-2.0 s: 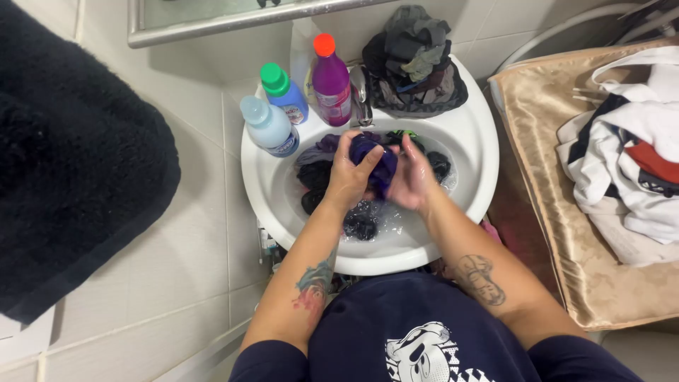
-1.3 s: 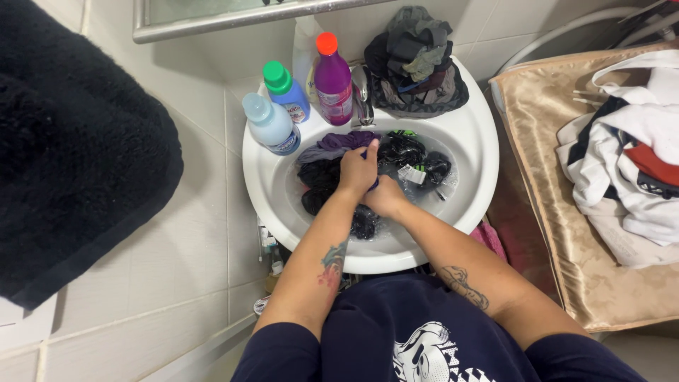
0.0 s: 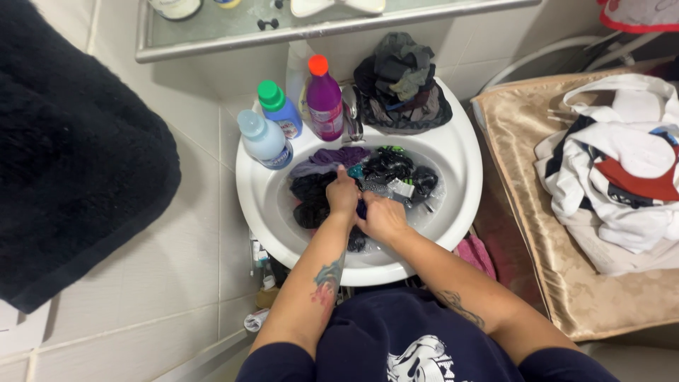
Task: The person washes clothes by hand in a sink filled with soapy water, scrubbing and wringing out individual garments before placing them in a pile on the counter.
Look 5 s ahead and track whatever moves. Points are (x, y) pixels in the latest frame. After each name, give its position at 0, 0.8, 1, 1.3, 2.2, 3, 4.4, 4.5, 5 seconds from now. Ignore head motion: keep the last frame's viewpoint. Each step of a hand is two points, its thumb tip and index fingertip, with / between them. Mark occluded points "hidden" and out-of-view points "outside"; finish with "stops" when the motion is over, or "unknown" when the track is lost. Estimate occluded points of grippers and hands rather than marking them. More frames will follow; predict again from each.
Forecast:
navy blue garment: (361, 209) (401, 53) (396, 53) (401, 50) stops
plain black garment: (310, 187) (310, 187) (310, 187) (310, 187) (347, 179) (367, 191) (356, 192) (358, 197) (360, 201)
left hand: (341, 165)/(356, 183) (334, 238)/(326, 243) (333, 239)/(326, 245) (336, 240)/(328, 247) (325, 163)/(352, 159) (311, 167)/(314, 170) (347, 182)/(362, 180) (355, 189)/(368, 191) (354, 217)/(341, 189)
right hand: (354, 214)/(366, 202) (365, 94)/(373, 54) (374, 93)/(379, 47) (358, 208)/(345, 187) (344, 168)/(347, 166) (417, 173)/(420, 168) (343, 183)/(353, 178) (355, 180)/(361, 181) (376, 209)/(375, 196)

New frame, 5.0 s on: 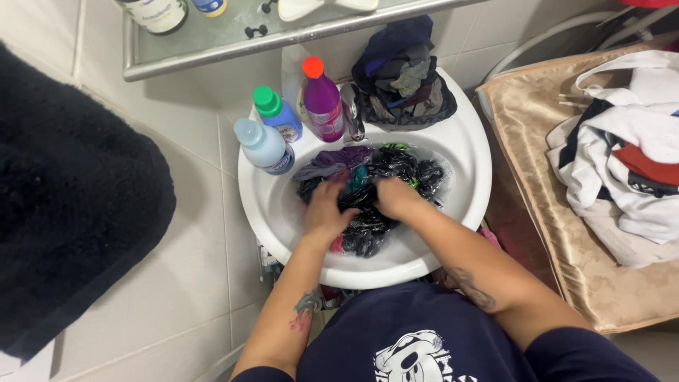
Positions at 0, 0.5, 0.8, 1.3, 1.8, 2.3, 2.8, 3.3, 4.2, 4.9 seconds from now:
plain black garment: (361, 195) (365, 162) (362, 196) (359, 183) (364, 196) (393, 42) (397, 29) (397, 34) stops
black garment with green lettering: (406, 167) (406, 167) (406, 167) (406, 167) (406, 167) (406, 167) (406, 167) (386, 158) hidden (358, 190)
left hand: (355, 213)/(341, 185) (354, 163)/(347, 155) (377, 168)/(379, 167) (368, 154)/(366, 168) (354, 159)/(356, 167) (336, 234)/(330, 233) (338, 231)/(331, 237) (336, 227)/(328, 236) (344, 173)/(361, 174) (349, 167)/(362, 165)
right hand: (378, 203)/(377, 189) (402, 125)/(387, 134) (369, 194)/(350, 193) (348, 207)/(350, 199) (358, 216)/(363, 178) (396, 58)/(406, 18) (379, 78)/(381, 16) (391, 177)/(385, 145) (371, 89)/(387, 87) (351, 156)/(359, 158)

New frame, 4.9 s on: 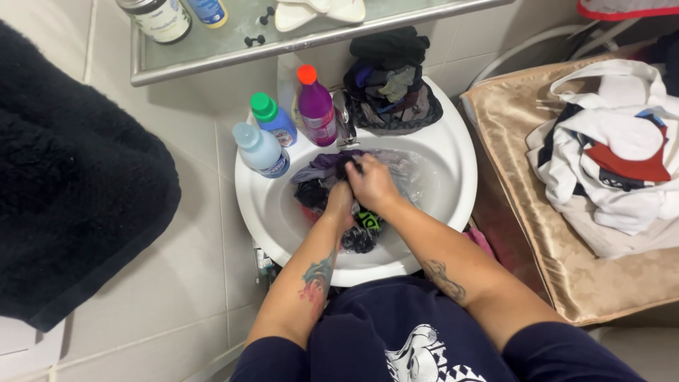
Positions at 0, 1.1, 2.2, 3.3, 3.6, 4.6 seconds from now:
black garment with green lettering: (359, 196) (386, 205) (344, 180) (362, 202) (362, 208) (350, 202)
left hand: (347, 176)/(360, 175) (363, 211)/(356, 195) (337, 162)/(350, 152) (353, 230)/(348, 203) (355, 243)/(352, 204) (330, 203)/(315, 192)
right hand: (350, 165)/(357, 167) (371, 197)/(370, 180) (346, 179)/(325, 159) (371, 210)/(374, 187) (375, 195)/(382, 191) (334, 166)/(341, 167)

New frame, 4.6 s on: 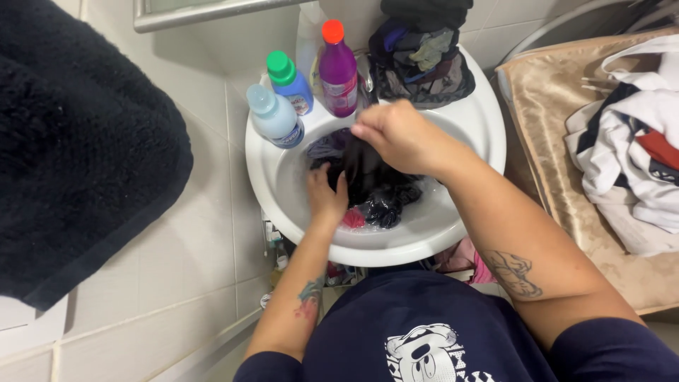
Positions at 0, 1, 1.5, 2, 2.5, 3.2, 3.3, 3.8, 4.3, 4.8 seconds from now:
black garment with green lettering: (367, 173) (380, 180) (378, 169) (380, 172) (410, 111) (385, 159) (381, 157) (377, 152) (384, 153) (376, 183)
left hand: (342, 175)/(327, 163) (362, 170)/(358, 185) (378, 202)/(372, 166) (382, 201)/(375, 165) (383, 163)/(371, 140) (367, 135)/(368, 143) (358, 135)/(366, 147) (358, 134)/(361, 136) (360, 122)/(369, 131) (402, 150)/(403, 158)
right hand: (355, 131)/(362, 132) (403, 134)/(400, 140) (388, 180)/(394, 165) (385, 181)/(389, 169) (458, 52)/(462, 52) (393, 136)/(383, 140) (387, 141)/(381, 138) (376, 149)/(382, 140) (393, 132)/(393, 135) (375, 210)/(373, 201)

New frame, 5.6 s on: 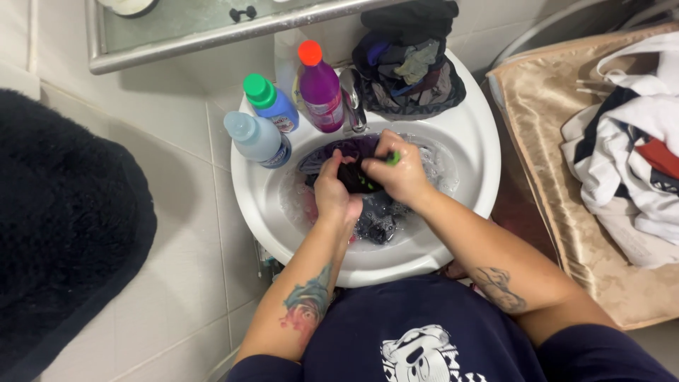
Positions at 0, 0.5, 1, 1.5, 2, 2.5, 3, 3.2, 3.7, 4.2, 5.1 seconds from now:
black garment with green lettering: (363, 175) (365, 209) (368, 225) (397, 187) (474, 73) (463, 81) (451, 91) stops
purple garment: (353, 146) (353, 146) (353, 146) (353, 146) (353, 146) (353, 146) (353, 146) (329, 170) (320, 224) (310, 215) (300, 213)
left hand: (334, 151)/(341, 153) (394, 179)/(390, 189) (377, 187)/(383, 191) (347, 158)/(352, 148) (342, 221)/(339, 216) (337, 228)/(330, 229) (334, 231)/(329, 232) (335, 229)/(329, 233) (339, 232)/(330, 231) (340, 232)/(332, 231) (328, 170)/(346, 171)
right hand: (362, 164)/(376, 163) (365, 237)/(361, 234) (365, 241)/(353, 232) (389, 195)/(395, 155) (442, 119)/(455, 74) (444, 129)/(458, 78) (379, 167)/(365, 148) (358, 185)/(350, 155) (362, 204)/(365, 197) (392, 104)/(393, 103) (326, 155)/(347, 151)

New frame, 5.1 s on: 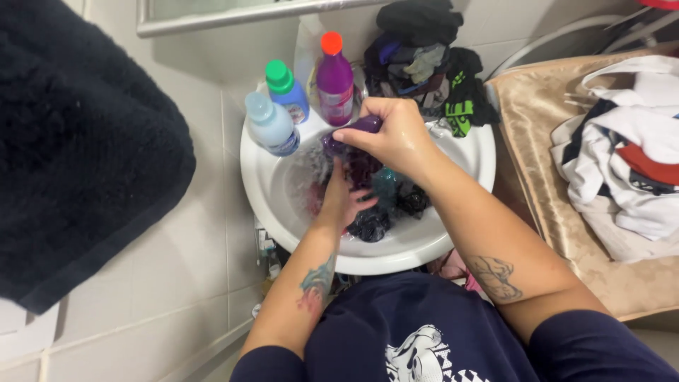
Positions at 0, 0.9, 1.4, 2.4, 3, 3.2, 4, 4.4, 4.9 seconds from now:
purple garment: (359, 146) (351, 180) (368, 175) (362, 162) (368, 186) (372, 184) (452, 82) (466, 87) (466, 87)
light gray garment: (427, 155) (427, 155) (427, 155) (427, 155) (427, 155) (427, 155) (427, 155) (417, 153) (391, 171)
left hand: (339, 163)/(355, 166) (362, 202)/(344, 180) (382, 194)/(364, 169) (366, 139)/(368, 151) (362, 175)/(377, 178) (360, 168)/(379, 172) (340, 220)/(335, 219) (345, 220)/(338, 223) (354, 179)/(363, 183)
right hand: (347, 139)/(367, 137) (385, 174)/(391, 173) (360, 155)/(363, 158) (375, 153)/(366, 163) (368, 183)/(374, 188) (369, 191)/(370, 176) (439, 110)/(462, 72) (405, 172)/(398, 152) (381, 153)/(382, 151)

